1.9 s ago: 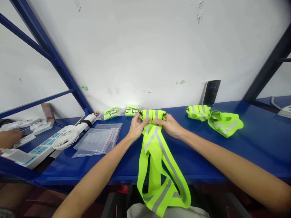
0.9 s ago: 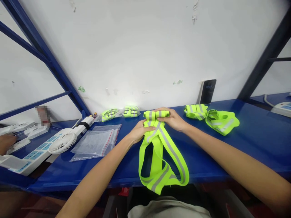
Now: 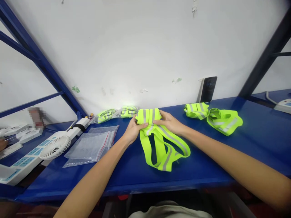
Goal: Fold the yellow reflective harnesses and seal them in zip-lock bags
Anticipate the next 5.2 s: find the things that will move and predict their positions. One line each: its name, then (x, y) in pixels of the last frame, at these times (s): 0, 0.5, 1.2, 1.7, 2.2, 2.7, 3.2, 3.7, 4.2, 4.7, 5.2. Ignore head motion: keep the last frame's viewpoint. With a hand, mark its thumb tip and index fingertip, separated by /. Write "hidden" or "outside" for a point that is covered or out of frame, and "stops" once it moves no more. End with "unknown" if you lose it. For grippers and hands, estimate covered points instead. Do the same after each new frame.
yellow reflective harness: (158, 136) (155, 133) (159, 135) (166, 141) (159, 130) (153, 123) (154, 125) (148, 120) (143, 118) (144, 119) (142, 116)
left hand: (150, 123)/(146, 115) (150, 123)/(146, 116) (150, 128)/(145, 118) (153, 128)/(151, 123) (151, 120)/(146, 117) (145, 118)/(137, 111) (146, 118)/(138, 111) (142, 115)/(135, 109) (135, 112)/(129, 109) (135, 112)/(131, 111) (134, 111)/(131, 108)
right hand: (152, 121)/(149, 111) (156, 123)/(154, 112) (153, 123)/(148, 114) (153, 127)/(150, 122) (160, 123)/(158, 117) (158, 114)/(157, 116) (156, 123)/(160, 122) (162, 112)/(167, 113) (160, 114)/(164, 110) (157, 115)/(154, 112) (156, 121)/(161, 123)

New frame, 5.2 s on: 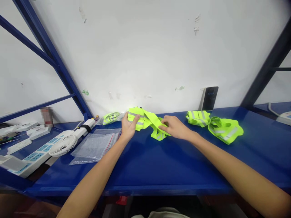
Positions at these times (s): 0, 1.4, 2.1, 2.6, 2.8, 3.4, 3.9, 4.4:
yellow reflective harness: (146, 121) (151, 136) (156, 132) (159, 128) (160, 128) (158, 125) (158, 124) (162, 120)
left hand: (139, 115)/(136, 113) (155, 126)/(156, 115) (152, 125)/(152, 111) (156, 123)/(159, 119) (158, 127)/(158, 120) (157, 124)/(154, 117) (157, 122)/(147, 111) (165, 132)/(161, 127)
right hand: (159, 126)/(163, 128) (156, 129)/(152, 118) (158, 123)/(157, 116) (166, 124)/(163, 113) (167, 125)/(164, 113) (163, 125)/(164, 112) (161, 124)/(160, 113) (163, 118)/(166, 111)

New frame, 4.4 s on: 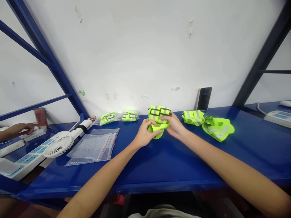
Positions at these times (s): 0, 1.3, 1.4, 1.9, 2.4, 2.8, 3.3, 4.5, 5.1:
yellow reflective harness: (159, 119) (156, 119) (156, 120) (158, 117) (155, 123) (154, 126) (153, 128) (153, 130) (156, 123)
clear zip-lock bag: (92, 147) (92, 147) (92, 147) (92, 147) (92, 147) (92, 147) (92, 147) (102, 144) (120, 136)
left hand: (162, 131)/(158, 126) (157, 125)/(154, 124) (157, 126)/(152, 123) (158, 129)/(150, 114) (153, 126)/(149, 122) (153, 126)/(148, 125) (152, 124)/(149, 123) (105, 158)/(113, 130) (142, 142)/(142, 120)
right hand: (159, 118)/(162, 111) (157, 121)/(157, 112) (157, 122)/(157, 112) (160, 121)/(160, 112) (160, 126)/(157, 115) (156, 124)/(155, 119) (152, 124)/(153, 121) (154, 126)/(154, 123) (158, 118)/(160, 116)

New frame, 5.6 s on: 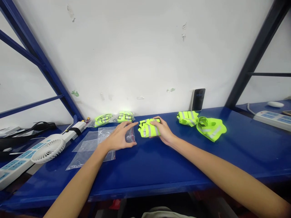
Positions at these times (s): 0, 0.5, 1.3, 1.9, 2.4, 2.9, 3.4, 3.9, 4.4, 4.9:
yellow reflective harness: (149, 128) (146, 131) (146, 127) (147, 132) (146, 135) (143, 140) (143, 142) (140, 151) (143, 154) (143, 154)
clear zip-lock bag: (117, 136) (121, 135) (132, 129) (133, 133) (140, 133) (141, 137) (142, 139) (145, 148) (145, 151) (142, 153)
left hand: (135, 145)/(138, 124) (144, 142)/(143, 122) (148, 141)/(142, 115) (146, 141)/(147, 122) (149, 142)/(147, 123) (150, 145)/(149, 126) (152, 147)/(153, 129) (141, 135)/(143, 122) (141, 128)/(140, 140) (141, 132)/(141, 134)

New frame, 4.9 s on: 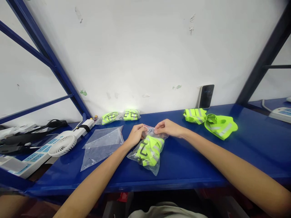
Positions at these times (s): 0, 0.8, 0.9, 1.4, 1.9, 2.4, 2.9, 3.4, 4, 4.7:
yellow reflective harness: (150, 151) (150, 150) (150, 150) (151, 151) (152, 153) (151, 154) (148, 164) (168, 130) (151, 116) (146, 114)
clear zip-lock bag: (149, 150) (150, 148) (150, 148) (151, 150) (151, 151) (150, 153) (148, 161) (167, 128) (152, 116) (148, 114)
clear zip-lock bag: (100, 152) (100, 152) (100, 152) (100, 152) (100, 152) (100, 152) (100, 152) (100, 152) (97, 153) (120, 152)
left hand: (147, 129)/(148, 131) (149, 128)/(149, 130) (149, 128)/(149, 129) (151, 129)/(152, 130) (150, 128)/(151, 130) (151, 130)/(150, 133) (140, 133)/(140, 138) (103, 140)/(106, 132) (116, 167)/(124, 155) (133, 158)/(138, 155)
right hand: (154, 133)/(154, 132) (154, 132)/(155, 131) (154, 132)/(155, 131) (153, 130)/(153, 132) (152, 129)/(153, 132) (153, 132)/(155, 135) (170, 140)/(176, 144) (180, 119)/(178, 117) (156, 120)/(153, 113) (182, 108)/(177, 101)

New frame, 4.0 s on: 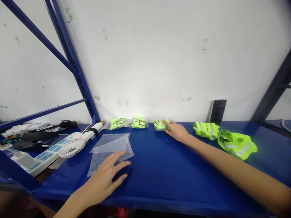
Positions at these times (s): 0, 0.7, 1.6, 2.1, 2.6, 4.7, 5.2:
yellow reflective harness: (161, 125) (156, 122) stops
yellow reflective harness: (206, 130) (206, 130) (173, 145) (172, 147) (173, 155) (175, 174) (176, 175)
clear zip-lock bag: (109, 157) (132, 160) (136, 158) stops
left hand: (125, 175)/(133, 163) (143, 168)/(148, 166) (180, 159)/(176, 162) (166, 139)/(168, 141) (169, 148)/(169, 130) (157, 131)/(156, 135) (162, 134)/(161, 130)
right hand: (166, 129)/(163, 122) (194, 120)/(189, 112) (168, 139)/(167, 132) (181, 155)/(167, 141) (177, 130)/(172, 133) (177, 127)/(175, 123) (176, 126)/(169, 130)

